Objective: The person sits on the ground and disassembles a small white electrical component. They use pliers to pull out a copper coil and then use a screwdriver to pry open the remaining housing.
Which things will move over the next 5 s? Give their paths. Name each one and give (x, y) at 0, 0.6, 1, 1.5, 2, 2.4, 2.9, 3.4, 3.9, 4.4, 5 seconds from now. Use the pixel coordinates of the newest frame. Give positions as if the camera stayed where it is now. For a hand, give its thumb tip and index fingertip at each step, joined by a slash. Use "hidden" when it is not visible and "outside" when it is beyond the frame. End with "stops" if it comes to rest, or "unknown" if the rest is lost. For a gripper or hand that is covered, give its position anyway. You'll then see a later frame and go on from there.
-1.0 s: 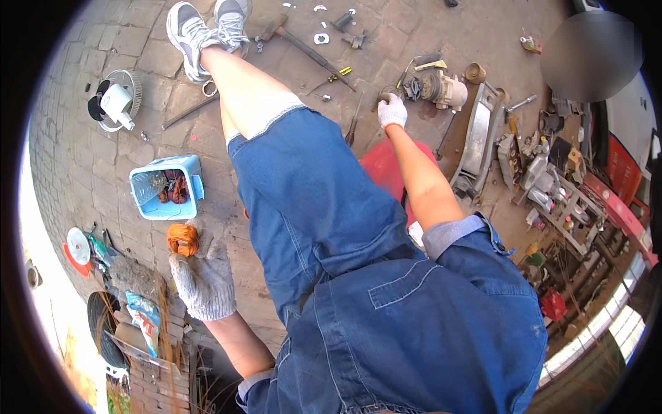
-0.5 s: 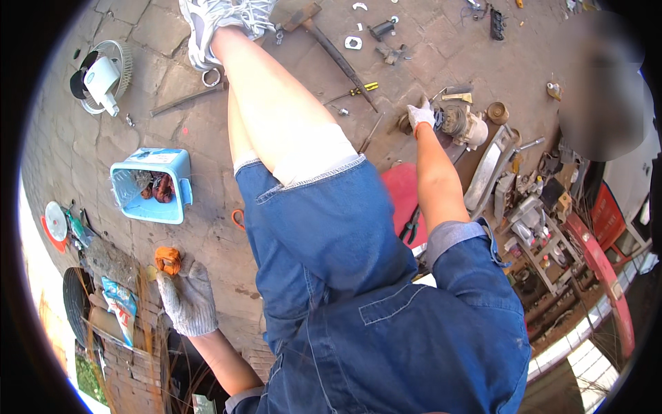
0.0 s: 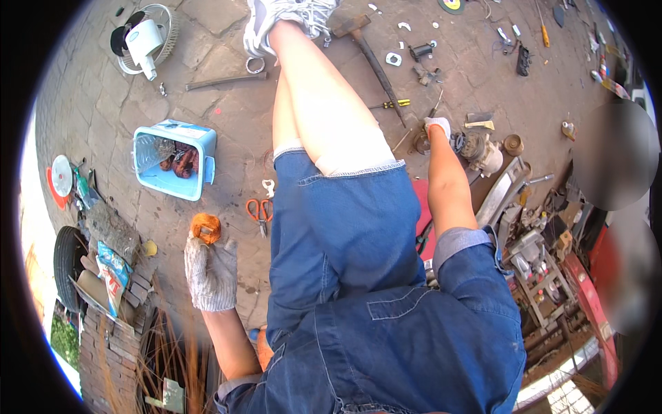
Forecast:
copper wire coil: (206, 228) (217, 282) (250, 367) outside outside outside outside outside outside outside outside
hook tool with black and yellow handle: (432, 114) (473, 128) (340, 388) (341, 405) (333, 412) (332, 410) outside (339, 412) stops
left hand: (191, 247)/(198, 219) (214, 305)/(210, 270) (256, 380)/(238, 358) outside outside outside outside outside outside outside outside
right hand: (422, 119)/(433, 124) (453, 144)/(459, 128) (355, 367)/(346, 373) (346, 381)/(345, 392) (323, 387)/(322, 397) (322, 386)/(322, 396) (325, 390)/(326, 402) (324, 387)/(326, 403) (324, 386)/(328, 401) (325, 386)/(330, 400) (329, 389)/(336, 403)

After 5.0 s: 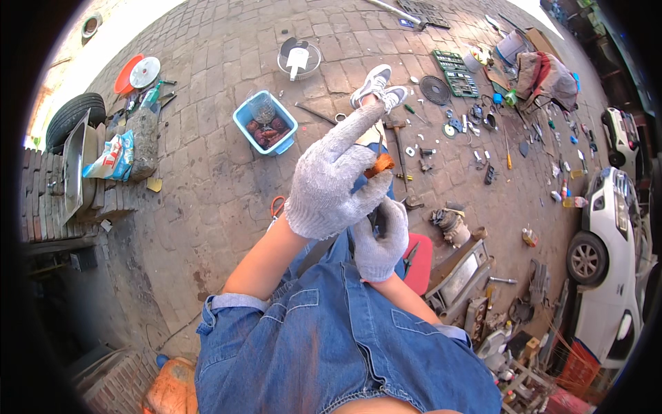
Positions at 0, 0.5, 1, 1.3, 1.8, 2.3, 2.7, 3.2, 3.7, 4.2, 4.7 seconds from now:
copper wire coil: (380, 165) (360, 165) (336, 162) (329, 166) (314, 170) stops
hook tool with black and yellow handle: (376, 215) (375, 197) (370, 203) (369, 209) (359, 212) (363, 210) (370, 211) (371, 209) (379, 210) (370, 211) (367, 208)
left hand: (382, 174)/(368, 163) (363, 173)/(350, 163) (334, 178)/(333, 159) (329, 181)/(323, 165) (308, 164)/(319, 158) (307, 159)/(315, 153) stops
right hand: (358, 213)/(375, 193) (370, 221)/(386, 200) (376, 230)/(387, 209) (380, 234)/(384, 213) (372, 238)/(378, 215) (381, 230)/(376, 214) (385, 231)/(382, 215) (388, 231)/(383, 215) (390, 234)/(395, 214) (383, 239)/(390, 217) (384, 228)/(379, 213)

